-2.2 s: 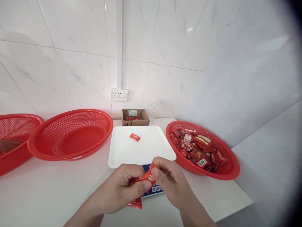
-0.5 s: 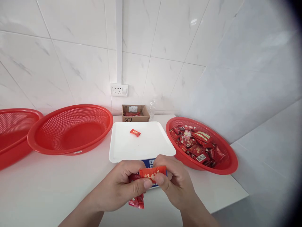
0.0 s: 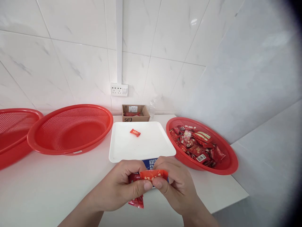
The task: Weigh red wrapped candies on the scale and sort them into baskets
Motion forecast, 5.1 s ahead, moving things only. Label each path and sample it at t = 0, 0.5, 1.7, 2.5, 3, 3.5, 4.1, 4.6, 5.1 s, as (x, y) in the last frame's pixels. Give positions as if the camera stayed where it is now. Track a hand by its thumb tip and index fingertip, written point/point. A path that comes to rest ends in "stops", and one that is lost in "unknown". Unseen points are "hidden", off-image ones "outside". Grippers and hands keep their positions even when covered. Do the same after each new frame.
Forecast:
crimson wrapped candy: (136, 195) (136, 192) (135, 152) (154, 168) (195, 150) (182, 159) (157, 178) (176, 157) hidden
left hand: (152, 182)/(143, 190) (150, 178)/(145, 181) (136, 149)/(134, 140) (159, 164)/(155, 169) (90, 146)/(90, 139) (94, 137)/(94, 139) (155, 160)/(155, 150) (152, 157)/(150, 147) (130, 147)/(133, 137)
right hand: (152, 180)/(160, 190) (153, 188)/(155, 185) (189, 146)/(189, 145) (154, 171)/(154, 167) (191, 149)/(189, 143) (188, 150)/(185, 148) (154, 187)/(151, 171) (177, 159)/(175, 154) (211, 149)/(213, 140)

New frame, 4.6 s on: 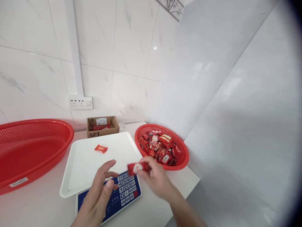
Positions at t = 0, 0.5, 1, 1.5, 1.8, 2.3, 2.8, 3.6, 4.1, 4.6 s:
left hand: (110, 176)/(113, 164) (85, 171)/(93, 157) (90, 173)/(96, 158) (90, 175)/(97, 159) (95, 177)/(99, 160) (100, 175)/(103, 163) (104, 177)/(107, 164) (106, 181)/(108, 165) stops
right hand: (139, 169)/(139, 164) (172, 149)/(172, 141) (170, 152)/(167, 145) unknown

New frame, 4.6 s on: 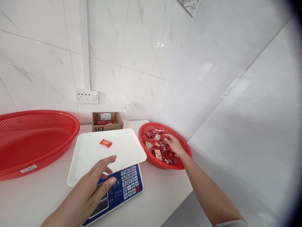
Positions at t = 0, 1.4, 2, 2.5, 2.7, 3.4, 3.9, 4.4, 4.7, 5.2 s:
small red and black candy: hidden (107, 177) (105, 157) (106, 158) (105, 158) (98, 155) (103, 153) stops
red candy with round white emblem: hidden (105, 205) (112, 166) (111, 163) (110, 161) (109, 158) (110, 155) (88, 170) (76, 179) (72, 183)
left hand: (113, 173)/(115, 159) (113, 181)/(110, 191) (95, 160)/(94, 149) (93, 160)/(95, 150) (93, 161)/(95, 150) (92, 162)/(95, 151) (96, 164)/(98, 153) (108, 169)/(110, 174) (104, 165)/(104, 174) (102, 175)/(100, 194)
right hand: (165, 138)/(163, 135) (116, 172)/(122, 184) (110, 149)/(110, 155) (103, 151)/(104, 140) (104, 149)/(105, 140) (101, 152)/(103, 144) (109, 140)/(110, 137) (114, 144)/(108, 144) (106, 159)/(108, 165) (114, 163)/(118, 178)

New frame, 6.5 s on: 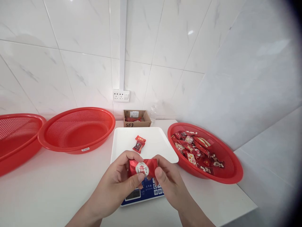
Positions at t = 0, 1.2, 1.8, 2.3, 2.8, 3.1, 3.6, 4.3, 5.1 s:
red candy with round white emblem: (143, 169) (152, 150) (151, 147) stops
red candy with white flowers and green logo: hidden hidden hidden hidden hidden hidden hidden (200, 144) (182, 154)
left hand: (144, 172)/(142, 165) (127, 151)/(124, 141) (129, 153)/(126, 141) (130, 155)/(126, 142) (132, 155)/(127, 142) (133, 157)/(128, 143) (133, 157)/(129, 144) (134, 157)/(130, 144) (148, 167)/(147, 155)
right hand: (156, 169)/(149, 173) (155, 149)/(154, 147) (151, 148)/(147, 143) (200, 157)/(200, 159) (197, 164)/(201, 165) (193, 161)/(193, 160) (193, 147)/(200, 150) (198, 142)/(196, 142) (180, 152)/(179, 147)

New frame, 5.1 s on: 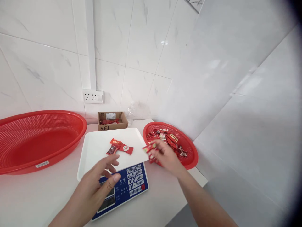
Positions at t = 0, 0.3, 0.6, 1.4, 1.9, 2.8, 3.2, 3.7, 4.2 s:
red candy with white flowers and green logo: (152, 152) (129, 179) (116, 167) (112, 165) stops
small orange-red candy: hidden hidden hidden hidden hidden (180, 140) (178, 148) hidden hidden
left hand: (117, 172)/(118, 159) (132, 184)/(137, 174) (114, 165)/(117, 164) (110, 164)/(112, 158) (111, 165)/(113, 161) (112, 162)/(112, 159) stops
right hand: (150, 150)/(150, 146) (127, 192)/(125, 168) (164, 145)/(161, 147) (166, 151)/(165, 141) (166, 153)/(165, 142) (178, 144)/(175, 141) (177, 150)/(176, 149) (167, 144)/(169, 147) (167, 143)/(168, 145)

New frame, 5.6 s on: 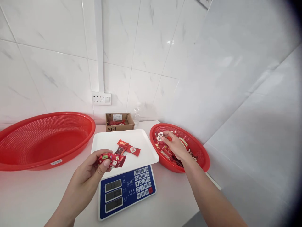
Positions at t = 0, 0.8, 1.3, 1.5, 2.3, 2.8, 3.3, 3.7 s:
red candy with white flowers and green logo: (112, 160) (103, 160) (102, 159) (101, 159) (102, 159) (102, 158) (124, 175) (164, 155)
dark red candy with white figure: (160, 136) (132, 141) stops
small orange-red candy: hidden hidden hidden (140, 144) (129, 155) (127, 152) stops
left hand: (109, 160)/(111, 155) (99, 158)/(103, 153) (97, 157)/(101, 152) (96, 158)/(100, 151) (98, 157)/(102, 152) (98, 158)/(102, 152) (124, 174)/(131, 171) (128, 164)/(131, 158)
right hand: (161, 136)/(161, 134) (132, 140)/(131, 139) (135, 140)/(135, 132) (137, 148)/(133, 137) (131, 156)/(132, 159) (129, 157)/(131, 158) (128, 188)/(122, 165) (163, 157)/(161, 151)

